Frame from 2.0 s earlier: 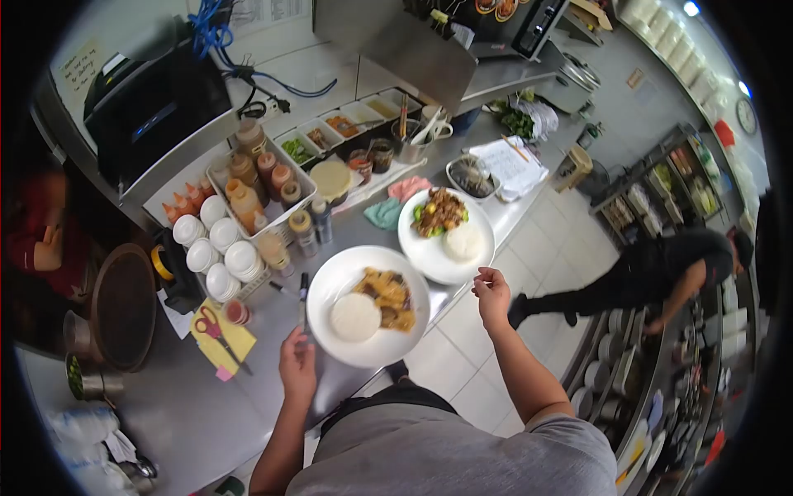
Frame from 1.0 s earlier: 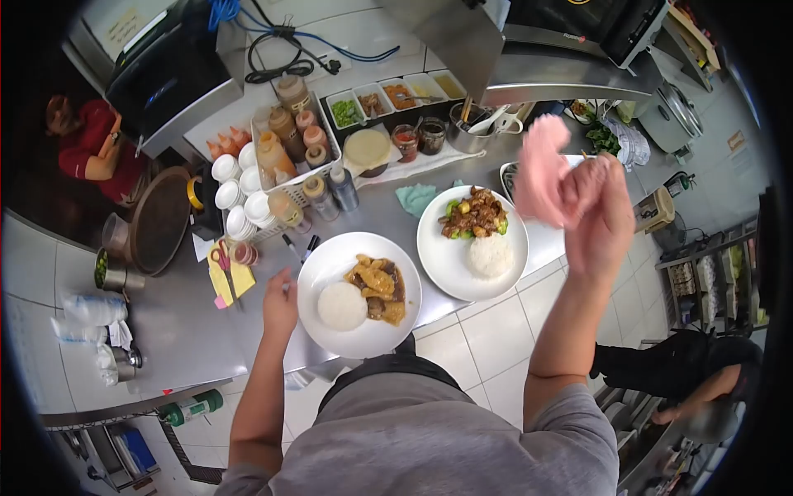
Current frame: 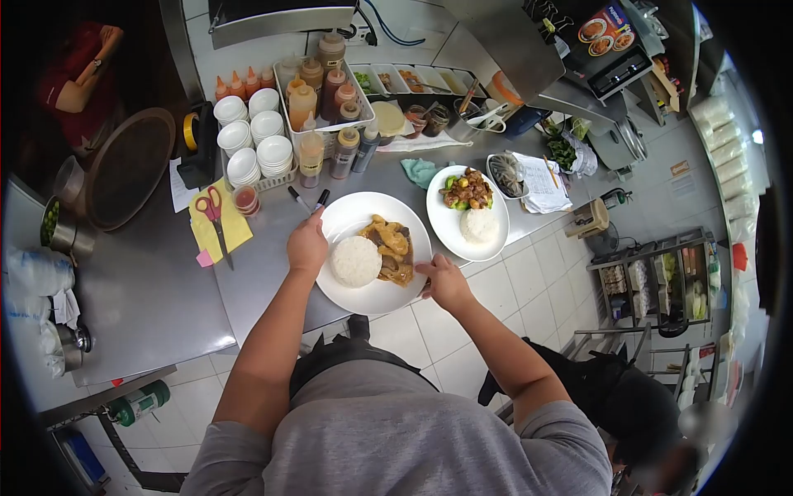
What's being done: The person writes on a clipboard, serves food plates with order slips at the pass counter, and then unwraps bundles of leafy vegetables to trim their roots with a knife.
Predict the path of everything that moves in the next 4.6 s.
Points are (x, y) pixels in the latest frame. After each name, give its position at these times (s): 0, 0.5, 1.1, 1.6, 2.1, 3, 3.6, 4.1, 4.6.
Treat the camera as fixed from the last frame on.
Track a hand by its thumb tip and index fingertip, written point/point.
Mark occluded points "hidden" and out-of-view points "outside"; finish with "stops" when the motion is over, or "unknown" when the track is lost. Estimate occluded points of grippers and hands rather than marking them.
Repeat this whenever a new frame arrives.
pink cloth: (428, 285) (403, 323) (379, 342) (390, 332) (436, 320) (521, 246) (543, 221) (525, 227) (525, 227)
left hand: (318, 222)/(321, 209) (319, 223)/(322, 211) (319, 225)/(321, 214) (318, 227)/(320, 215) (318, 224)/(317, 211) (453, 248)/(448, 249) (467, 258)/(452, 254) (480, 264)/(475, 261) (480, 264)/(474, 261)
right hand: (427, 281)/(418, 269) (413, 302)/(407, 302) (403, 317)/(392, 310) (390, 319)/(379, 316) (443, 303)/(433, 303) (519, 246)/(511, 237) (547, 213)/(544, 201) (528, 220)/(524, 209) (529, 220)/(524, 210)

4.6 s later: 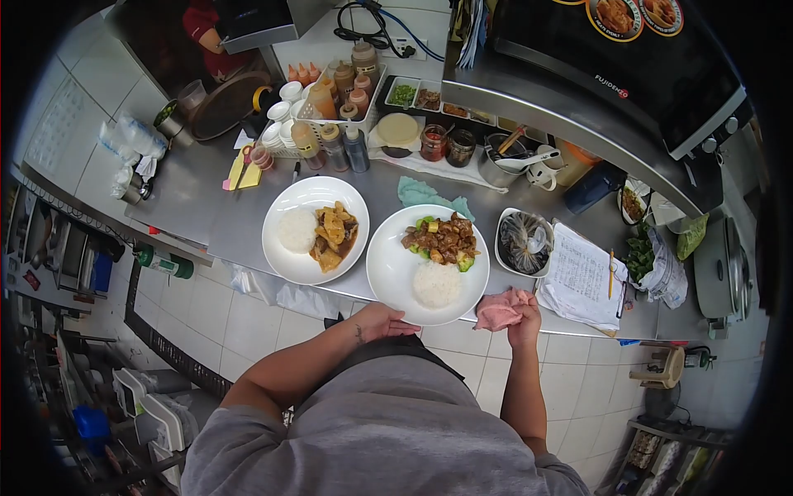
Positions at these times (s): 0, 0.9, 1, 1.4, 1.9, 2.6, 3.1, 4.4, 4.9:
white plate of curry and rice: (315, 231) (315, 231) (315, 231) (315, 231) (315, 231) (315, 231) (315, 231) (204, 226) (185, 209)
white plate of beef, broccoli and rice: (428, 264) (428, 269) (428, 270) (427, 281) (424, 272) (199, 188) (181, 182) (178, 162) (178, 162)
pink cloth: (499, 310) (500, 307) (491, 305) (485, 226) (482, 180) (421, 234) (398, 233) stops
left hand: (404, 311)/(411, 309) (377, 297)/(373, 283) (378, 300)/(374, 285) (370, 296)/(371, 280) (382, 306)/(384, 279) (182, 231)/(187, 220) (171, 206)/(177, 198) (189, 269)/(194, 253) (171, 243)/(177, 233)
right hand: (517, 308)/(520, 292) (513, 305)/(519, 290) (502, 310)/(504, 296) (490, 237)/(491, 220) (482, 187)/(481, 167) (404, 236)/(415, 220) (365, 248)/(379, 237) (327, 263)/(329, 258) (253, 239)/(259, 234)

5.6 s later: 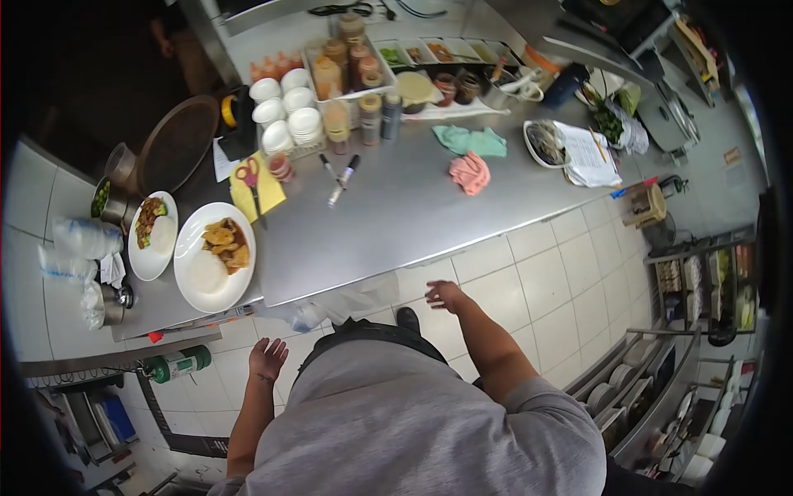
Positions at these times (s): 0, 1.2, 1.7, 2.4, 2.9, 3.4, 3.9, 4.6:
wooden clothespin: hidden hidden (331, 315) (239, 297) stops
left hand: (260, 337)/(267, 336) (302, 357)/(302, 353) (242, 357)/(246, 356) (171, 322)/(176, 317) unknown
right hand: (429, 293)/(426, 285) (407, 264)/(412, 258) (345, 320)/(347, 313) (243, 297)/(248, 294) (263, 280)/(267, 280) (297, 277)/(299, 275) unknown

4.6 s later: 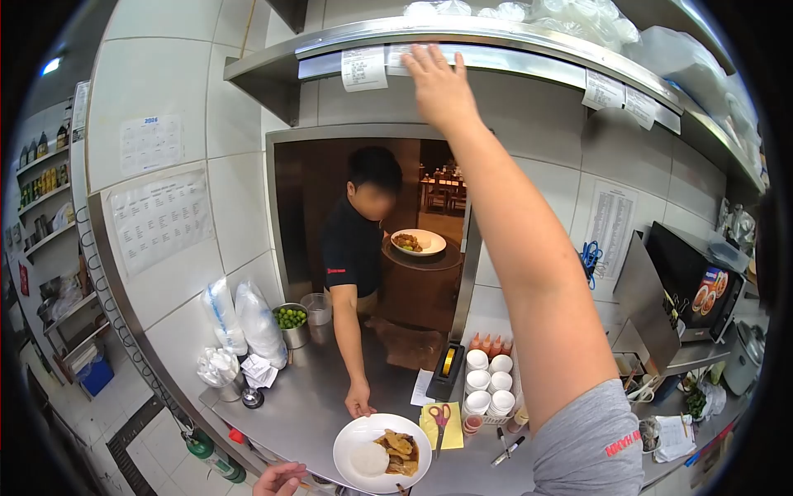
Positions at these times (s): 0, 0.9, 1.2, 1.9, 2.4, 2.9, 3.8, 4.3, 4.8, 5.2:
pink cloth: (589, 460) (589, 460) (589, 460) (589, 460) (589, 460) (589, 460) (589, 460) (589, 460) (596, 443) (537, 462)
green cloth: (593, 437) (593, 437) (593, 437) (593, 437) (593, 437) (593, 437) (593, 437) (593, 437) (587, 435) (522, 480)
white order slip: (363, 68) (246, 364) (264, 364) (261, 369) stops
white order slip: (400, 58) hidden hidden (364, 69) (364, 69) (364, 69) (364, 69) hidden hidden hidden
white order slip: (603, 91) (603, 91) (603, 91) (522, 84) (450, 65) (450, 65) (450, 65) hidden hidden hidden
white order slip: (641, 108) (641, 108) (641, 108) (638, 102) (637, 98) (499, 65) (492, 62) hidden hidden hidden
left hand: (295, 480)/(296, 467) (247, 381)/(236, 362) (256, 366)/(248, 358) (253, 370)/(245, 359) (255, 385)/(235, 369) (302, 401)/(298, 386) (446, 463)/(449, 450) (536, 482)/(537, 472) (546, 479)/(547, 469) (516, 453)/(516, 437)
right hand: (429, 79)/(409, 54) (348, 437)/(343, 424) (417, 358)/(423, 341) (525, 109)/(521, 67) (621, 103)/(632, 78) (493, 91)/(477, 55) (507, 490)/(513, 475) (597, 483)/(602, 472) (599, 443)/(607, 430) (542, 475)/(548, 459)

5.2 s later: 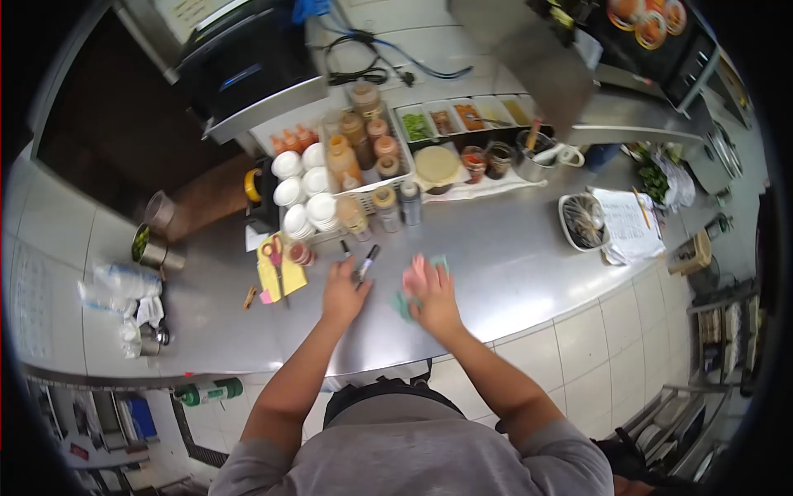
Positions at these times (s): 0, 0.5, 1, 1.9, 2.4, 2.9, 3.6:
pink cloth: (416, 275) (492, 258) (499, 262) stops
green cloth: (409, 301) (477, 283) (486, 281) stops
pair of marker pens: (359, 263) (345, 267) (232, 362) (215, 379) hidden hidden hidden
left hand: (362, 281)/(352, 259) (342, 291)/(338, 278) (226, 388)/(212, 370) (208, 387)/(206, 384) (176, 385)/(191, 365) unknown
right hand: (415, 304)/(415, 278) (474, 286)/(486, 251) (344, 322)/(347, 308) (326, 343)/(328, 333) (333, 343)/(333, 332) unknown

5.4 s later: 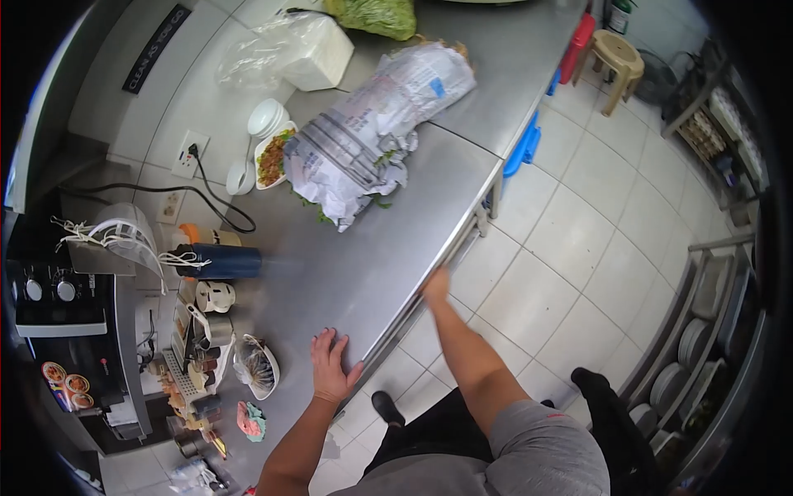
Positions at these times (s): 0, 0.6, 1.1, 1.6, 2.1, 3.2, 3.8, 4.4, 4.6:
brown envelope: hidden (518, 291) (307, 293) stops
stack of clipboards and folders: hidden hidden (400, 290) (400, 290) (400, 290) (385, 264) (389, 262) (365, 302) (386, 301)
left hand: (360, 362)/(343, 337) (356, 361)/(345, 339) (365, 388)/(345, 370) (498, 452)/(492, 458) (471, 414)/(461, 427) (367, 359)/(338, 327) (362, 361)/(336, 328) (375, 356)/(355, 323) (374, 355)/(357, 323)
right hand: (424, 269)/(431, 265) (535, 310)/(533, 300) (406, 386)/(416, 341) (485, 369)/(483, 362) (419, 298)/(422, 288) (374, 289)/(379, 268) (379, 284)/(385, 267) (348, 314)/(349, 311) (380, 297)/(377, 291)

